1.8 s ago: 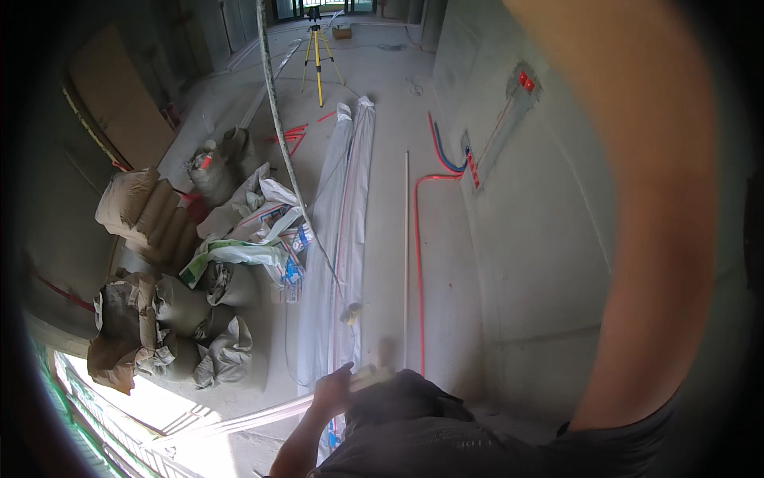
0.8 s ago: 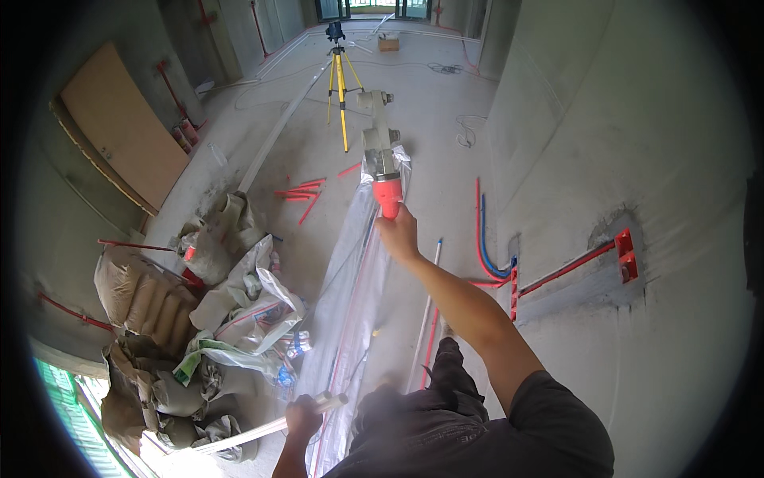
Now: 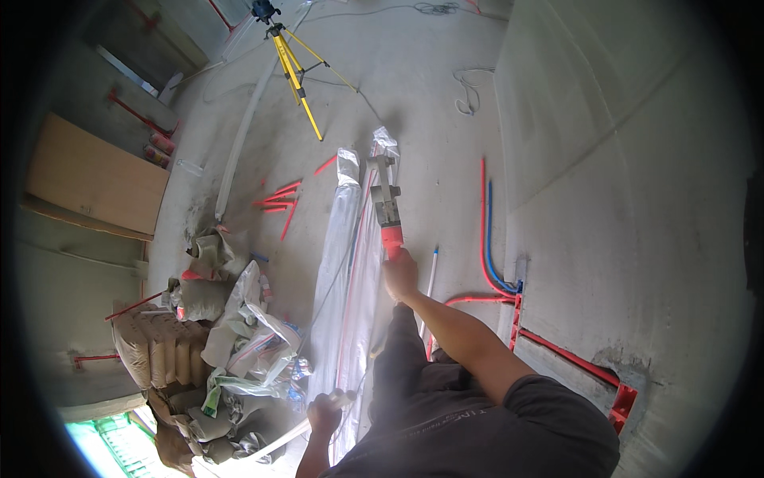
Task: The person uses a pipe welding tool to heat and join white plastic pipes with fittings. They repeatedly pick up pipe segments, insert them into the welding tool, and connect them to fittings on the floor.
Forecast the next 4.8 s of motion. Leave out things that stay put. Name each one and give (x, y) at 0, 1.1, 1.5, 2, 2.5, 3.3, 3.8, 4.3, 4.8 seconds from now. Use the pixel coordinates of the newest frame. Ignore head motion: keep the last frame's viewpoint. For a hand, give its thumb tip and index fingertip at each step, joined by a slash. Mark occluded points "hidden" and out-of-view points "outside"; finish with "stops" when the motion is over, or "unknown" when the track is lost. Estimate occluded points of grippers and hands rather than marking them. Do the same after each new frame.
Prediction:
red-handled pipe welding tool: (389, 220) (431, 204) (431, 228) (432, 231) (422, 225) stops
long plain white pipe: (272, 447) (333, 351) (359, 324) (353, 312) (354, 309) (349, 312) stops
white pipe with end fitting: (271, 445) (323, 289) (355, 277) (355, 317) (363, 331) (325, 337) (226, 295) (164, 202) (225, 65)
white pipe with end fitting: (273, 449) (325, 301) (356, 289) (357, 326) (366, 337) (330, 341) (233, 301) (165, 212) (220, 73)
small blue pipe cap: hidden hidden (410, 262) (402, 257) (397, 253) hidden hidden hidden hidden
grey power cord with yellow socket: hidden (374, 323) (377, 341) (378, 348) (375, 336) stops
left hand: (333, 404)/(328, 403) (398, 297)/(393, 289) (403, 269)/(398, 263) (396, 261)/(393, 256) (397, 266)/(395, 263) (292, 331)/(288, 324) (272, 137)/(260, 138) (269, 69)/(268, 73) outside
right hand: (386, 261)/(393, 254) (448, 212)/(449, 209) (448, 233)/(450, 230) (445, 238)/(448, 231) (415, 242)/(400, 235) (415, 167)/(403, 167) (431, 97)/(429, 97) (429, 137)/(431, 133) (439, 119)/(443, 117)

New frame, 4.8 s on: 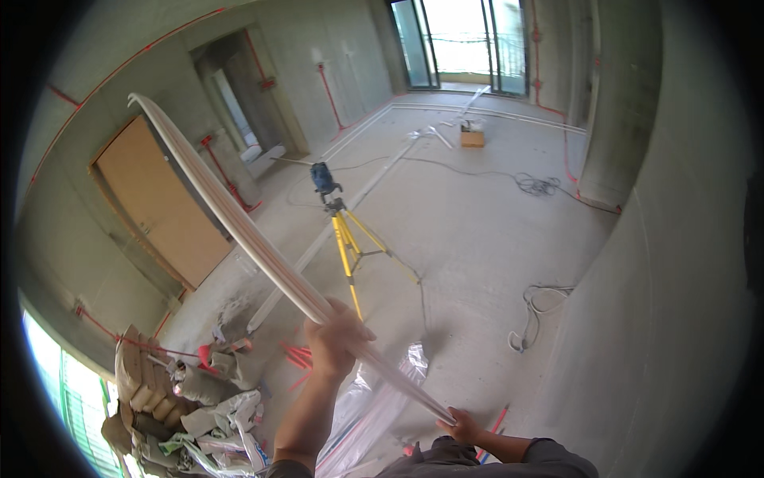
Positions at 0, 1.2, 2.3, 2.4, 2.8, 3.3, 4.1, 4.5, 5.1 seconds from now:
red-handled pipe welding tool: (412, 449) (412, 449) (412, 449) (412, 449) (412, 449) (417, 446) (442, 434) stops
white pipe with end fitting: (263, 247) (500, 280) (497, 309) (485, 314) stops
white pipe with end fitting: (257, 253) (504, 282) (501, 308) (493, 314) stops
left hand: (349, 313)/(345, 310) (387, 450)/(387, 451) (424, 477)/outside outside outside (422, 465)/(421, 470) (470, 460)/(471, 465) (430, 465)/(434, 470) (435, 469)/(437, 472)
right hand: (438, 423)/(446, 418) (475, 305)/(479, 314) (459, 380)/(462, 383) (456, 393)/(461, 392) (456, 442)/(459, 438) (439, 461)/(438, 456) (462, 446)/(465, 441) (451, 437)/(456, 434) (484, 409)/(488, 407)

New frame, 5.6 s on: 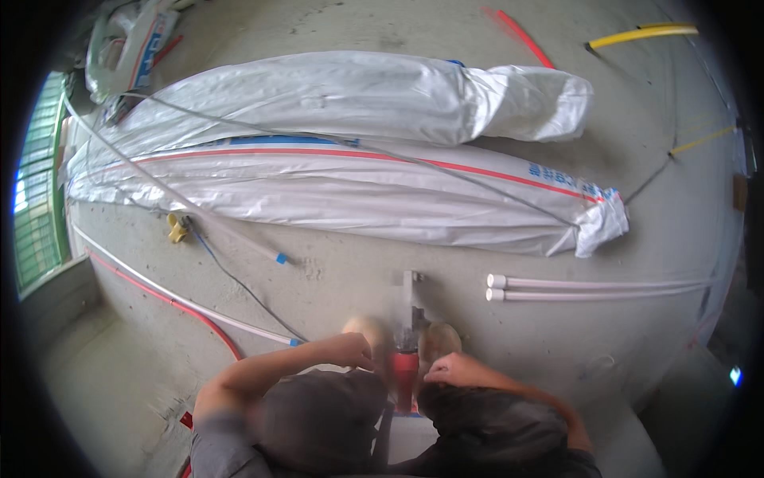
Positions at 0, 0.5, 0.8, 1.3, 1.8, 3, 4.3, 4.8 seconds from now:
red-handled pipe welding tool: (407, 341) (416, 324) (418, 307) (408, 336) (406, 348) (382, 380) stops
long plain white pipe: (165, 189) (165, 189) (165, 189) (165, 189) (165, 189) (154, 232) (174, 262) (190, 290)
small blue pipe cap: (281, 258) (281, 258) (281, 258) (281, 258) (281, 258) (317, 294) (367, 322) (424, 289)
left hand: (372, 368)/(362, 367) (350, 373)/(350, 369) (366, 362)/(367, 356) (392, 357)/(394, 349) (381, 369)/(397, 350) (275, 287)/(271, 281) (313, 307)/(310, 306) (392, 333)/(355, 314)
right hand: (427, 379)/(430, 378) (423, 359)/(442, 349) (425, 345)/(439, 331) (413, 354)/(434, 348) (411, 355)/(433, 353) (478, 285)/(495, 288) (469, 282)/(471, 281) (398, 332)/(399, 313)

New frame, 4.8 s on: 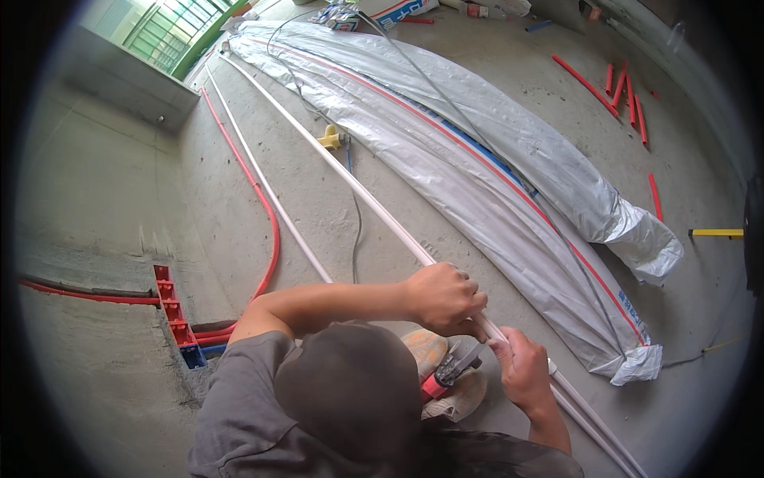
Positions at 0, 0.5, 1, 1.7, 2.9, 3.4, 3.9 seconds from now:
long plain white pipe: (343, 172) (318, 175) (314, 185) (324, 177) (316, 172) (320, 177) (323, 176)
small blue pipe cap: (509, 330) (554, 332) (546, 332) stops
left hand: (477, 340)/(458, 306) (406, 291)/(394, 267) (425, 313)/(408, 298) (435, 307)/(421, 291) (421, 305)/(411, 293) (423, 301)/(422, 291) (436, 306)/(420, 289)
right hand: (489, 338)/(495, 327) (550, 333)/(553, 324) (540, 334)/(548, 325) (548, 337)/(560, 325) (489, 347)/(495, 327) (499, 347)/(505, 331) (500, 344)/(506, 326)

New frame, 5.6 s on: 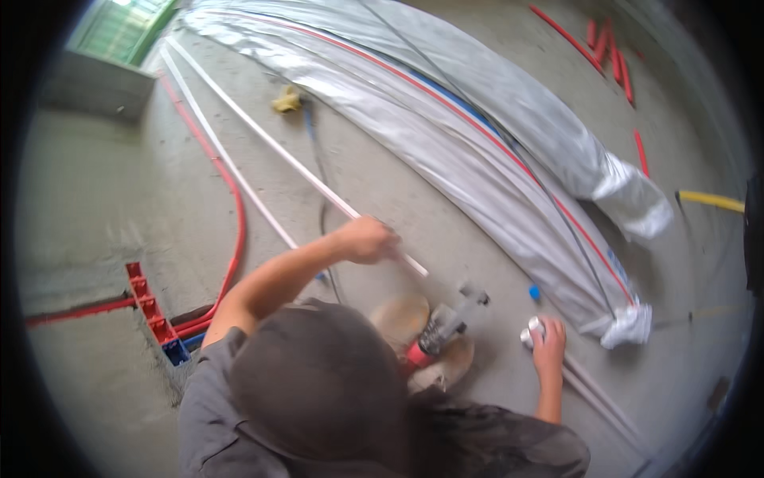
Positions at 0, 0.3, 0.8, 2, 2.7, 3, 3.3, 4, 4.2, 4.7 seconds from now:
long plain white pipe: (284, 153) (304, 174) (323, 172) (338, 193) (334, 187) (334, 185) (334, 187) (331, 186) stops
white pipe with end fitting: (597, 391) (604, 388) (614, 392) (646, 411) (644, 406) stops
left hand: (399, 264)/(389, 254) (394, 261)/(383, 250) (405, 257)/(396, 247) (392, 242)/(383, 236) (393, 243)/(384, 238) (396, 240)/(386, 235) (393, 243)/(384, 237) stops
right hand: (535, 340)/(542, 328) (531, 332)/(539, 320) (532, 333)/(542, 325) (529, 321)/(545, 307) (516, 327)/(526, 316) (511, 324)/(524, 312) (509, 331)/(521, 318) (507, 332)/(517, 321) (506, 331)/(521, 321) (507, 325)/(518, 321)

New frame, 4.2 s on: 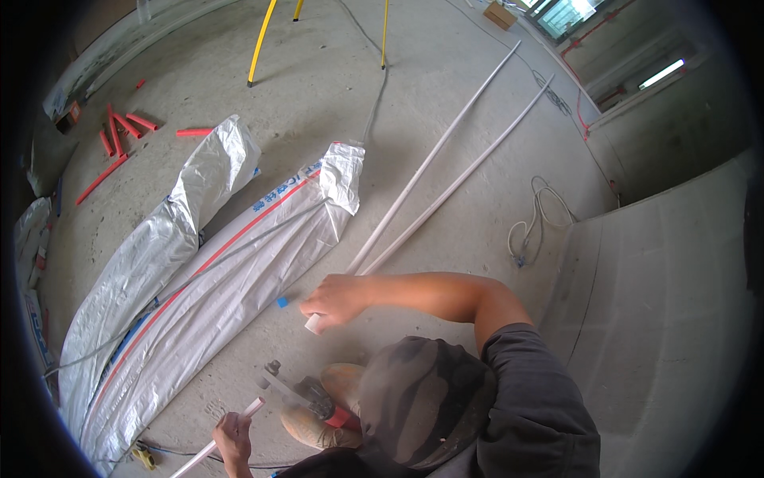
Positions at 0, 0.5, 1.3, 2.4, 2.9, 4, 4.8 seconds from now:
white pipe with end fitting: (426, 161) (426, 162) (420, 165) (419, 177) (433, 183) (427, 175) (419, 183)
right hand: (318, 336)/(315, 314) (314, 333)/(317, 315) (314, 329)/(322, 312) (320, 336)/(313, 317) (315, 332)/(314, 317) (303, 324)/(309, 304) (311, 326)/(306, 307)

